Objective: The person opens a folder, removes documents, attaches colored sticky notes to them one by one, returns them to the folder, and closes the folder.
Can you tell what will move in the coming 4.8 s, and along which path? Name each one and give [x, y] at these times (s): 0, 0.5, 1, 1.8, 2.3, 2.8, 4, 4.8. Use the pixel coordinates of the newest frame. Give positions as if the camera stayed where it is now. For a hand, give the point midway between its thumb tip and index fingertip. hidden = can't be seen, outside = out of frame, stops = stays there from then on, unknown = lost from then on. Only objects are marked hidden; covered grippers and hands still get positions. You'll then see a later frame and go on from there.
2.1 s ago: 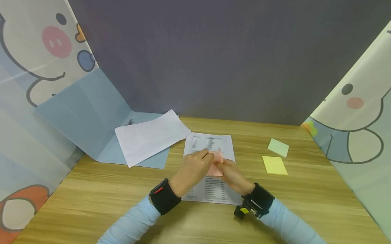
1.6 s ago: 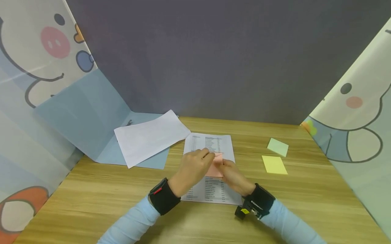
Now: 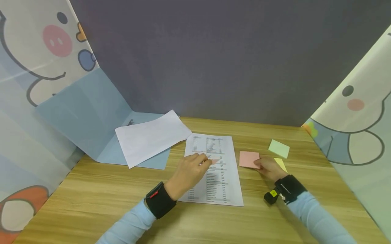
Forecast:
single pink sticky note: [213, 162] [214, 162] [214, 163] [215, 163] [214, 163] [219, 168] [215, 166] [211, 170]
left hand: [210, 166] [211, 167] [211, 168] [211, 168] [211, 168] [217, 174] [209, 160] [204, 158]
right hand: [254, 164] [263, 162] [263, 160] [252, 159] [224, 170] [218, 173] stops

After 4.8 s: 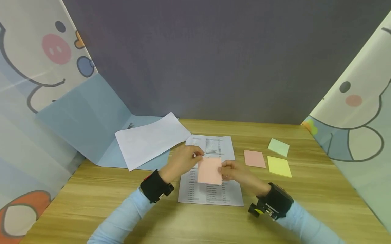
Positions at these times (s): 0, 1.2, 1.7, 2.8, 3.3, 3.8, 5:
single pink sticky note: [210, 170] [209, 164] stops
right hand: [219, 172] [219, 157] [218, 158] [219, 158] [214, 157] [213, 156] [218, 157]

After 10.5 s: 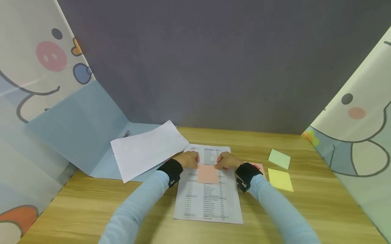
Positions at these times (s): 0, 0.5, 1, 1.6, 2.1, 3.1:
left hand: [197, 168] [179, 161] [110, 142] [106, 146] [109, 139] [140, 128]
right hand: [217, 168] [230, 162] [242, 174] [238, 175] [232, 180] [232, 181]

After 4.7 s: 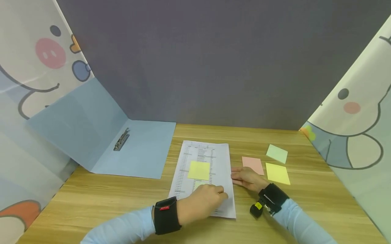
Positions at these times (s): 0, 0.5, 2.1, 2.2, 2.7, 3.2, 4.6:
stapled printed document: [203, 178] [203, 179] [203, 179] [203, 179] [204, 177] [212, 166] [204, 167]
light blue clip folder: [109, 143] [109, 143] [109, 143] [106, 144] [114, 145] [129, 150] [158, 175]
left hand: [224, 206] [222, 221] [130, 165] [124, 167] [132, 171] [150, 181] [166, 202]
right hand: [231, 176] [231, 176] [225, 182] [226, 182] [227, 181] [236, 173] [224, 172]

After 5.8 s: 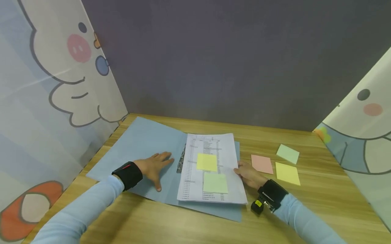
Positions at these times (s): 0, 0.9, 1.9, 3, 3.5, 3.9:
stapled printed document: [211, 167] [220, 169] [221, 172] [217, 175] [217, 177] hidden
light blue clip folder: [173, 165] [180, 170] hidden [180, 170] stops
left hand: [165, 177] [182, 182] unknown
right hand: [235, 171] [243, 172] [245, 173] [215, 168] [199, 172] unknown

